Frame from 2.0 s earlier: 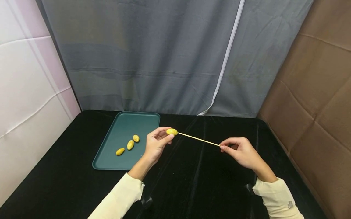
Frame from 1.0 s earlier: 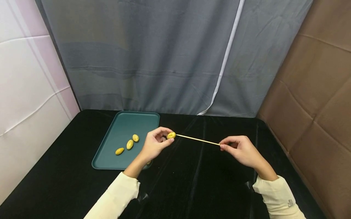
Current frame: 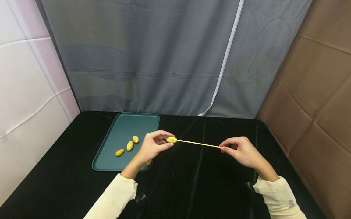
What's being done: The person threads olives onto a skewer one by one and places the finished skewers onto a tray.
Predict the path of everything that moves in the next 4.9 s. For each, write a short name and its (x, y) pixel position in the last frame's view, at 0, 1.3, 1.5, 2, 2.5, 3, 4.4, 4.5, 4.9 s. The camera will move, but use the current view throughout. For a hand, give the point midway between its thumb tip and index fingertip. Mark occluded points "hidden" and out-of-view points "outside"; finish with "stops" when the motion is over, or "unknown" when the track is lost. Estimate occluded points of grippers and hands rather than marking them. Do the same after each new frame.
wooden skewer: (204, 144) (201, 143) (199, 143) (197, 144) (194, 142) (188, 141) (177, 138) stops
yellow-green olive: (172, 140) (172, 136) (172, 137) (173, 139) (175, 139) (176, 139) (185, 141) stops
left hand: (165, 140) (164, 136) (164, 137) (165, 140) (166, 140) (168, 140) (178, 141) stops
right hand: (212, 148) (208, 147) (207, 148) (204, 149) (202, 147) (197, 146) (189, 143) (191, 142) (197, 143)

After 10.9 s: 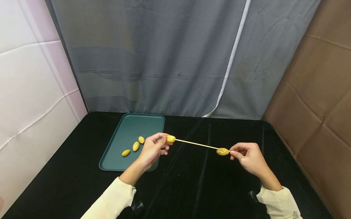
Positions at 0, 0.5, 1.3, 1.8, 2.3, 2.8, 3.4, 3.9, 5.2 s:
wooden skewer: (201, 145) (200, 145) (195, 145) (191, 144) (188, 143) (186, 139) (185, 141) (182, 141) (175, 140)
yellow-green olive: (223, 151) (221, 153) (215, 155) (211, 153) (208, 153) (207, 149) (205, 150) (202, 149) (196, 146)
yellow-green olive: (171, 139) (170, 137) (171, 139) (172, 140) (175, 141) (174, 136) (177, 139) (179, 141) (181, 142)
left hand: (161, 135) (163, 136) (163, 139) (164, 141) (167, 141) (166, 137) (170, 140) (171, 142) (173, 142)
right hand: (222, 152) (220, 154) (214, 156) (210, 154) (207, 153) (205, 150) (204, 151) (202, 150) (196, 146)

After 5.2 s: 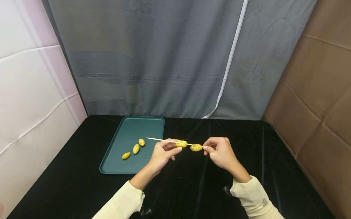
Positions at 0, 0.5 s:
wooden skewer: (175, 142) (185, 138)
yellow-green olive: (196, 148) (205, 145)
yellow-green olive: (182, 144) (191, 141)
left hand: (173, 145) (137, 138)
right hand: (196, 147) (204, 146)

